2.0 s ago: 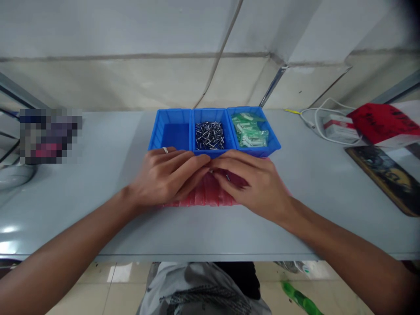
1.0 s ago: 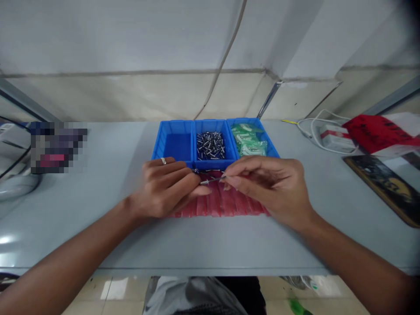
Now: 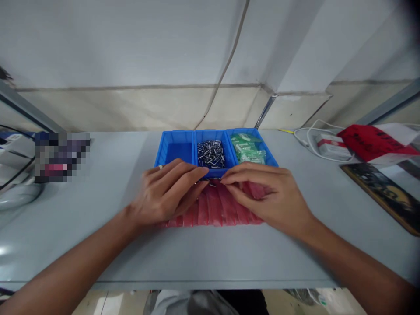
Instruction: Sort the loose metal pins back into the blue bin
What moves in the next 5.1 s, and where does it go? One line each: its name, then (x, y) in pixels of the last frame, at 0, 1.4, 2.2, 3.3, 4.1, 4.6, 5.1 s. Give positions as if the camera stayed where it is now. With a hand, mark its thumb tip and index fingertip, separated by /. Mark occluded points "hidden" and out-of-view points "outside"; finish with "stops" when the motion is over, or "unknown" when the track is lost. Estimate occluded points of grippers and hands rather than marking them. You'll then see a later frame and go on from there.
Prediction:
left hand: (200, 181)/(204, 173) (203, 184)/(202, 185) (192, 173)/(195, 174) (205, 186)/(207, 178) (206, 188)/(206, 185) (205, 202)/(185, 203) (195, 186)/(184, 197)
right hand: (230, 185)/(220, 185) (230, 186)/(231, 181) (237, 178)/(225, 172) (227, 182)/(219, 186) (230, 182)/(231, 180) (234, 175)/(232, 168) unknown

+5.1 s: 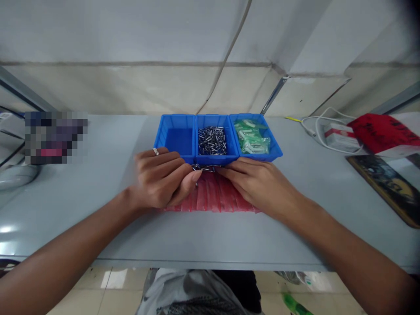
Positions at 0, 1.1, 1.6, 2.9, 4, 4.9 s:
metal pin: hidden (221, 166) (218, 175) hidden hidden hidden
left hand: (196, 170)/(183, 182) (207, 171)/(203, 169) (208, 182)/(195, 183) (202, 161)/(206, 147) (194, 154)/(197, 153) (197, 162)/(207, 152)

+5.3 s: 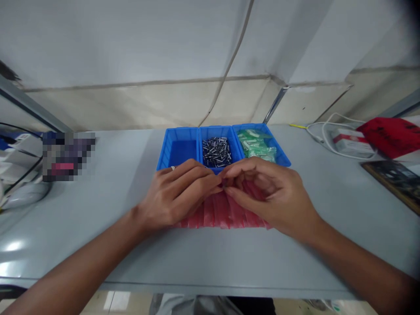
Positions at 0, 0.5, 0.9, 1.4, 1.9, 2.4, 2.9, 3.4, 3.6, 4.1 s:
metal pin: (221, 185) (226, 213) (226, 213) (225, 199) (224, 182) (221, 170) hidden hidden hidden hidden
left hand: (209, 188)/(218, 182) (203, 183)/(212, 184) (196, 172)/(203, 172) (198, 174)/(205, 173) (208, 187)/(216, 184) (197, 174)/(205, 158) (201, 168)/(209, 156) (193, 165)/(206, 152) (192, 165)/(205, 152) (191, 159)/(203, 148)
right hand: (230, 191)/(228, 180) (229, 187)/(224, 185) (229, 212)/(215, 208) (228, 211)/(219, 214) (237, 182)/(235, 181) (244, 173)/(241, 161) (217, 198)/(205, 188) (203, 190)/(197, 189) (201, 186)/(196, 185) (206, 181)/(200, 183)

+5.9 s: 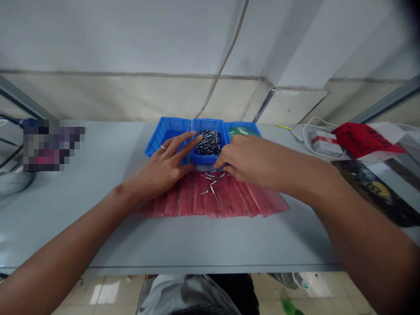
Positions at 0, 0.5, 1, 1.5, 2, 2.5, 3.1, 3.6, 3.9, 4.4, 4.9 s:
bunch of metal pins: (213, 184) (213, 184) (213, 184) (211, 186) (209, 184) (209, 184) (208, 184) (205, 186) stops
left hand: (184, 167)/(194, 168) (186, 164)/(192, 164) (191, 166)/(198, 163) (188, 164)/(200, 160) (204, 186)/(207, 181) (188, 158)/(190, 156) (184, 165)/(195, 165) (192, 170)/(193, 171) (196, 174)/(191, 174) (191, 172)/(192, 177) (190, 172)/(203, 170)
right hand: (235, 165)/(230, 176) (213, 176)/(213, 182) (213, 172)/(212, 179) (231, 180)/(235, 191) (227, 171)/(227, 180) (220, 171)/(221, 177) (222, 176)/(222, 181) (221, 169)/(220, 177) (213, 172)/(212, 180) (215, 173)/(212, 178) (226, 169)/(221, 178)

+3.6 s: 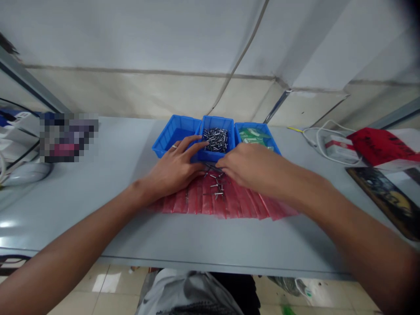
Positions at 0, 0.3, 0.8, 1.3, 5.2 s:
left hand: (201, 170)/(202, 170) (204, 174)/(199, 173) (200, 171)/(200, 176) (200, 171)/(212, 170) (200, 166)/(208, 161)
right hand: (231, 170)/(229, 178) (222, 173)/(221, 180) (224, 173)/(221, 179) (236, 170)/(230, 178) (225, 171)/(218, 166)

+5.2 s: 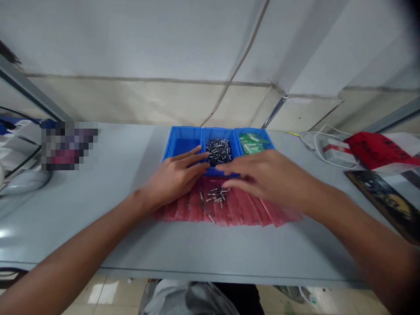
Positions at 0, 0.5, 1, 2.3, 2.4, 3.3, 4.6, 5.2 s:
blue bin of green packets: (256, 147) (259, 151) stops
left hand: (201, 171)/(209, 166) (202, 171)/(209, 166) (202, 171)/(209, 165) (218, 182)/(221, 172) (218, 182)/(221, 174) (204, 167)/(210, 162) (210, 180)/(220, 179) (225, 193)/(234, 186)
right hand: (226, 176)/(219, 171) (245, 171)/(236, 172) (226, 195)/(217, 193) (239, 179)/(240, 175) (242, 177)/(242, 174) (224, 219)/(215, 214) (228, 187)/(220, 172) (226, 190)/(227, 187)

